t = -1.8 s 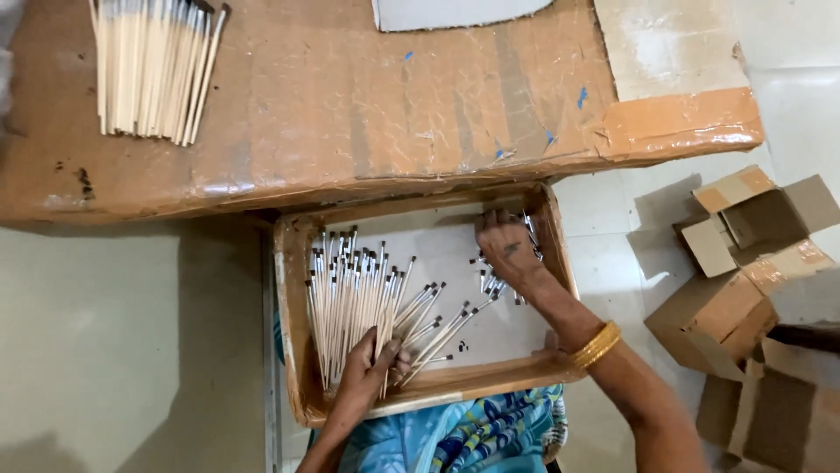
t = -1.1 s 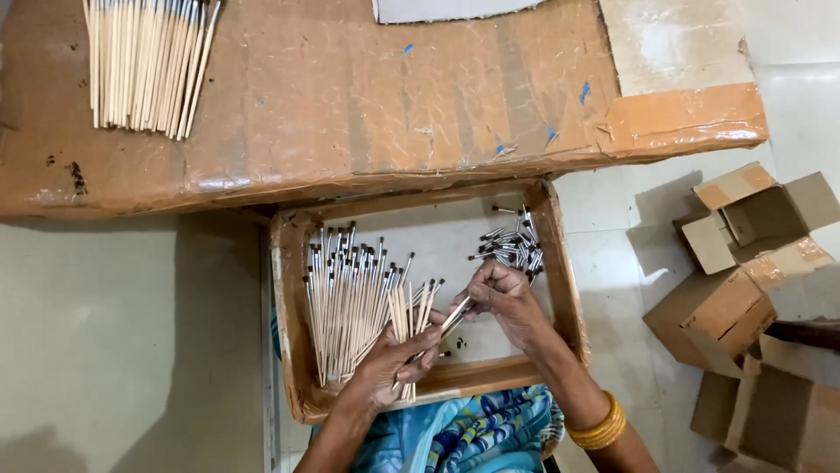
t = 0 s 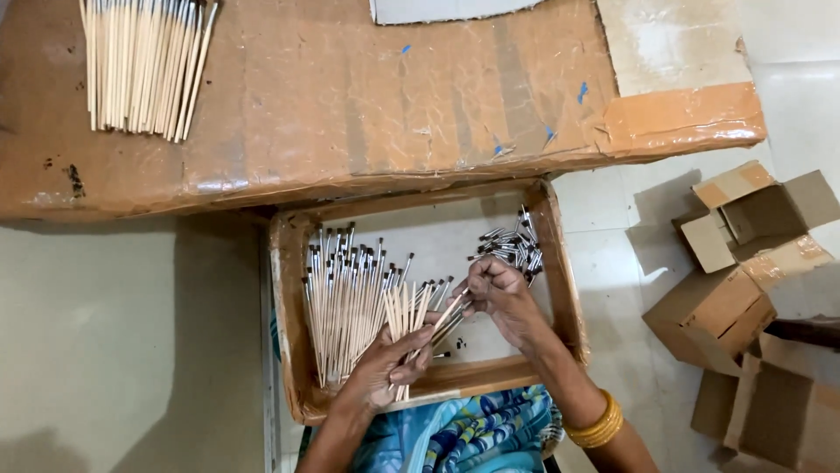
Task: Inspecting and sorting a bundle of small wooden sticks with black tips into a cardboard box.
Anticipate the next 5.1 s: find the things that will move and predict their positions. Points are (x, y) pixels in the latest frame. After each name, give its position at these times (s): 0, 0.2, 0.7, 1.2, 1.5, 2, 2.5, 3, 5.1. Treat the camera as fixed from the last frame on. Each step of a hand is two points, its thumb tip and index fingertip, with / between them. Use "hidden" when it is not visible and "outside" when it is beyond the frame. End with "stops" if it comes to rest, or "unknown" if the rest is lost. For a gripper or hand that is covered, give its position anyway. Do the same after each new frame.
small bundle of plain wooden sticks: (404, 331) (407, 335) (380, 340) (402, 336) (407, 337) (403, 335) (382, 338) (412, 336) hidden
left hand: (425, 332)/(434, 323) (429, 336)/(437, 328) (391, 343)/(400, 336) (422, 335)/(435, 316) (428, 334)/(440, 324) (398, 348)/(402, 320) (402, 339)/(400, 332) (434, 330)/(446, 319) unknown
right hand: (474, 278)/(473, 280) (471, 288)/(473, 290) (499, 254)/(496, 252) (474, 269)/(471, 269) (479, 282)/(480, 288) (502, 263)/(486, 254) (489, 231)/(491, 222) (480, 281)/(477, 281) (466, 287)/(460, 289)

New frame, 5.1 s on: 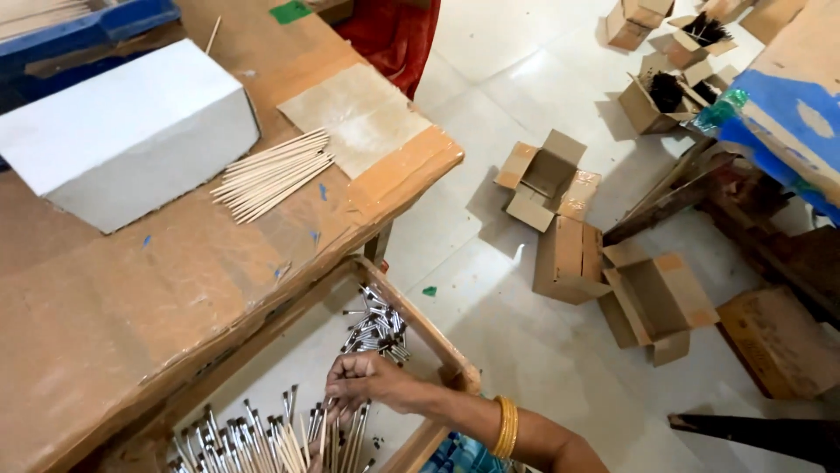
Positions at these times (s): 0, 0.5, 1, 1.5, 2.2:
small bundle of plain wooden sticks: hidden hidden (307, 461) outside outside
right hand: (332, 389)/(331, 393) (336, 395)/(337, 398) (341, 393)/(346, 397) (384, 338)/(376, 329) (359, 319)/(364, 311)

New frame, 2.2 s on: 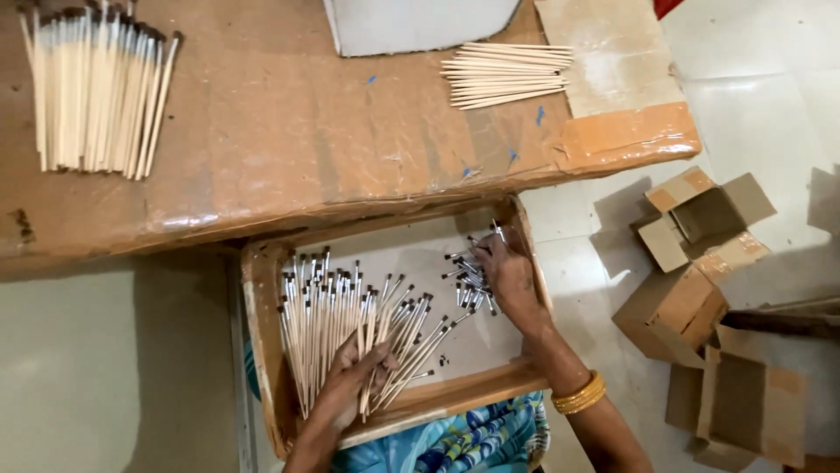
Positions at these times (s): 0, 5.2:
right hand: (476, 251)/(483, 246) (460, 307)/(452, 293)

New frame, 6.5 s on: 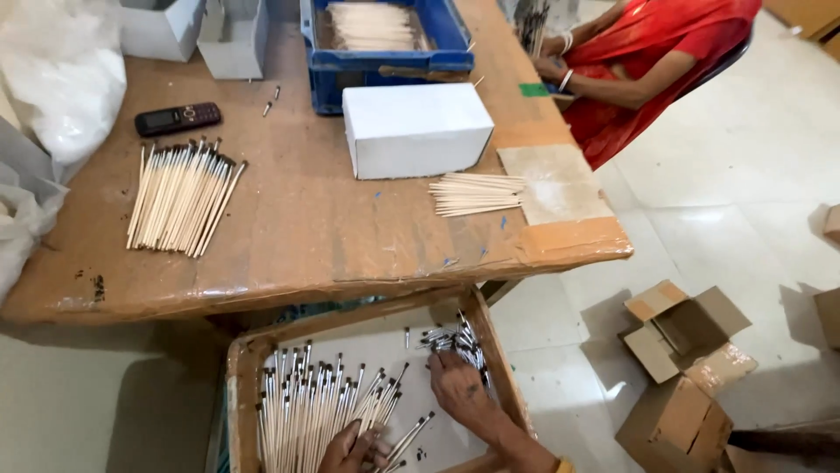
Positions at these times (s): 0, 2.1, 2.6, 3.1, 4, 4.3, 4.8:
small bundle of plain wooden sticks: (367, 423) hidden hidden (388, 421) (354, 454) (373, 450) (374, 454)
right hand: (439, 380)/(435, 368) (446, 410)/(443, 402) (446, 385)/(443, 381) (441, 392)/(444, 389) (422, 369)/(413, 349) (427, 375)/(426, 373) (424, 404)/(427, 407)

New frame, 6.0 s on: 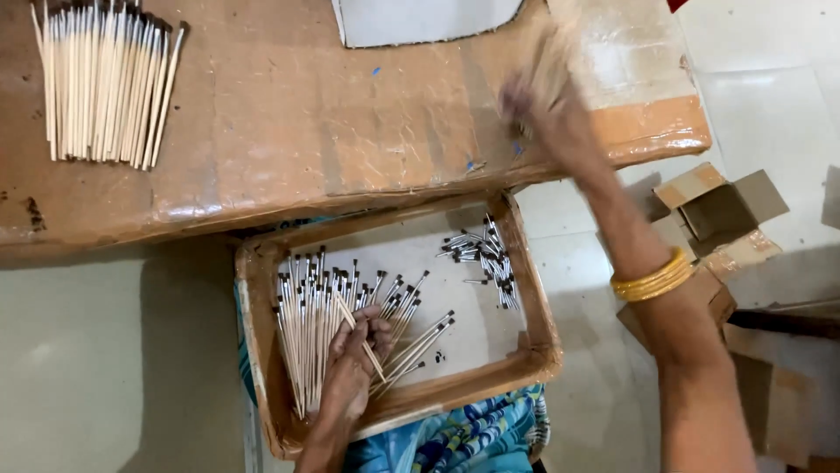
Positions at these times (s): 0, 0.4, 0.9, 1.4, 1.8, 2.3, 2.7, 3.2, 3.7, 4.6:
thick bundle of plain wooden sticks: (547, 68) (403, 317) (406, 341) (371, 361) (368, 353) (384, 337) (387, 343) (388, 344) (385, 349) (345, 349)
left hand: (361, 323)/(377, 312) (395, 316)/(407, 300) (421, 332)/(415, 312) (386, 355)/(393, 354) (385, 347)/(391, 339) (406, 337)/(411, 326) (405, 341)/(413, 331) (419, 342)/(423, 333) (411, 349)/(417, 339) (364, 340)/(367, 344)
right hand: (504, 91)/(510, 76) (408, 349)/(404, 314) (404, 373)/(397, 354) (463, 254)/(453, 244) (467, 246)/(458, 236) (453, 282)/(447, 275) (456, 281)/(450, 285) (446, 300)/(447, 302) (451, 299)/(452, 301) (446, 253)/(440, 245)

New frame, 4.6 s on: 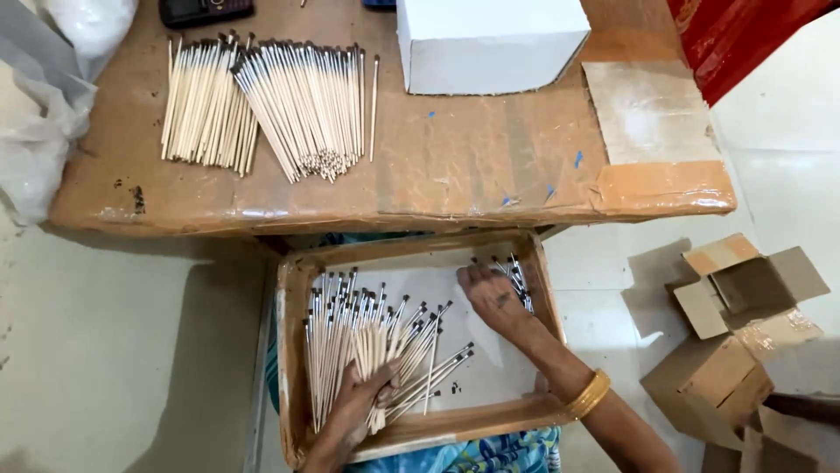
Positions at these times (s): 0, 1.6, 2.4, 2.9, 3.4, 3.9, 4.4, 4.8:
thick bundle of plain wooden sticks: (373, 371) (406, 344) (418, 371) (413, 376) (374, 369) (406, 373) (412, 387) (369, 377)
left hand: (394, 361)/(396, 366) (394, 365)/(376, 342) (437, 376)/(437, 372) (422, 389)/(426, 373) (396, 362)/(398, 359) (424, 367)/(435, 361) (404, 395)/(410, 362) (386, 376)/(389, 380)
right hand: (477, 289)/(472, 281) (471, 293)/(471, 286) (488, 325)/(484, 325) (460, 341)/(456, 344) (488, 289)/(478, 271) (474, 314)/(472, 316) (466, 315)/(467, 311) (491, 283)/(492, 276)

